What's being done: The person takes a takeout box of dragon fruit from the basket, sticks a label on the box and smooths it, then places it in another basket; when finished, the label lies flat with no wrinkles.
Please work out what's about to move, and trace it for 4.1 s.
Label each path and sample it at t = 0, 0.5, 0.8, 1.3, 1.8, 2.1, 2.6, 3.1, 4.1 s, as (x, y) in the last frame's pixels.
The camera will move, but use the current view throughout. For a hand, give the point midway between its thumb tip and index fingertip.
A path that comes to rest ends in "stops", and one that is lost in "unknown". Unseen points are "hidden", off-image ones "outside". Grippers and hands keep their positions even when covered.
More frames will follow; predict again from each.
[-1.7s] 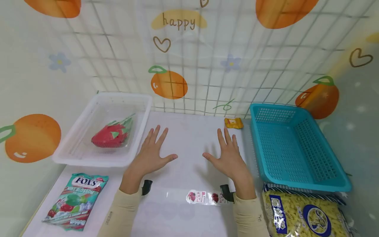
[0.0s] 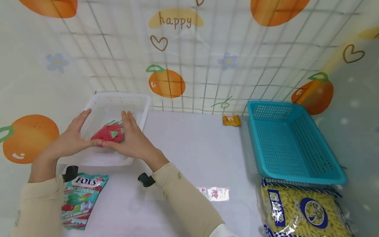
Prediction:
clear takeout box of dragon fruit: (113, 128) (113, 128) (113, 128) (113, 128) (111, 129) (111, 129) (107, 122) (104, 118) (127, 113)
left hand: (97, 126) (96, 127) (96, 128) (99, 130) (99, 132) (99, 132) (94, 126) (88, 122) (111, 119)
right hand: (113, 126) (108, 129) (110, 131) (113, 132) (117, 133) (117, 133) (114, 130) (109, 125) (134, 120)

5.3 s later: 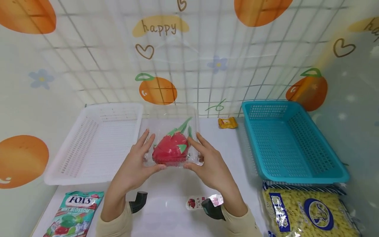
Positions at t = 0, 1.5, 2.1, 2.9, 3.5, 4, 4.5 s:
clear takeout box of dragon fruit: (172, 139) (191, 140) stops
left hand: (160, 150) (179, 149) (180, 149) (180, 149) (162, 169) (176, 197) (176, 205)
right hand: (185, 151) (202, 149) (201, 149) (203, 149) (222, 170) (215, 194) (215, 201)

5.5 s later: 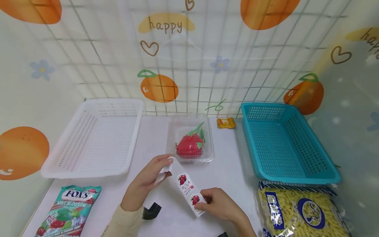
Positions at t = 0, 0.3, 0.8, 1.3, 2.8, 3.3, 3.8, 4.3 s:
dragon fruit label sticker: (185, 184) (188, 181) (180, 181) (185, 178) (200, 155) (205, 162) (207, 165) (208, 166)
white label backing strip: (190, 192) (190, 191) (178, 186) (187, 186) (198, 170) (202, 175) (204, 178) (205, 180)
left hand: (175, 162) (181, 158) (181, 161) (178, 155) (193, 162) (197, 168) (199, 171) (200, 173)
right hand: (195, 206) (190, 205) (185, 178) (184, 181) (200, 159) (208, 152) (207, 155) (208, 156)

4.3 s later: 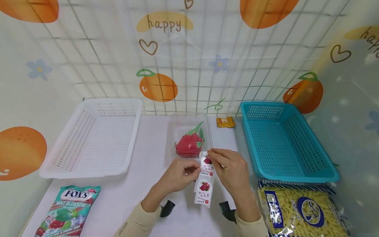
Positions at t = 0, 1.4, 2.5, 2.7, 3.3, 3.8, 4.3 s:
dragon fruit label sticker: (207, 165) (205, 167) (197, 174) (198, 173) (205, 175) (210, 182) (209, 182)
white label backing strip: (205, 180) (200, 178) (192, 186) (191, 186) (201, 190) (203, 198) (203, 200)
left hand: (200, 172) (193, 165) (193, 163) (193, 165) (198, 173) (196, 173) (193, 174)
right hand: (207, 155) (206, 159) (203, 167) (205, 167) (209, 168) stops

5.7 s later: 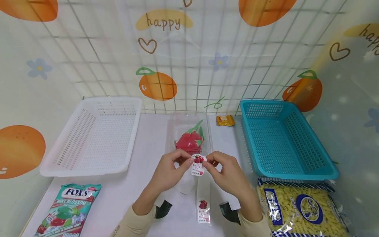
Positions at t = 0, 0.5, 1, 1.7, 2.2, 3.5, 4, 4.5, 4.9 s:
dragon fruit label sticker: (198, 165) (191, 147) (190, 129) stops
left hand: (192, 161) (186, 144) (184, 128) (184, 125) (184, 127) (185, 131) (185, 128) (178, 124) (172, 131)
right hand: (201, 164) (196, 147) (194, 129) (193, 130) (194, 128) (194, 130) (194, 127) (200, 122) (208, 125)

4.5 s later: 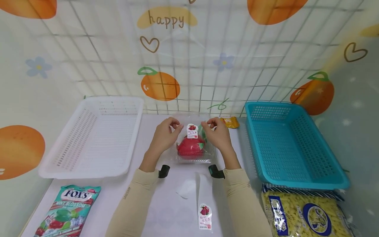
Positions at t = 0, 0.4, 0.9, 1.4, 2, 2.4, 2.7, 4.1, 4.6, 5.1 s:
clear takeout box of dragon fruit: (192, 140) (192, 140) (192, 140) (191, 140) (193, 137) (195, 135) (195, 133) (245, 131) (267, 134) (284, 138)
dragon fruit label sticker: (192, 131) (192, 131) (192, 132) (192, 131) (194, 128) (196, 125) (196, 123) (247, 118) (271, 123) (288, 126)
left hand: (181, 126) (174, 133) (179, 145) (179, 143) (181, 140) (182, 138) (182, 136) (230, 133) (253, 136) (269, 140)
right hand: (203, 124) (212, 128) (206, 140) (204, 140) (208, 136) (210, 133) (212, 131) (269, 127) (293, 130) (310, 135)

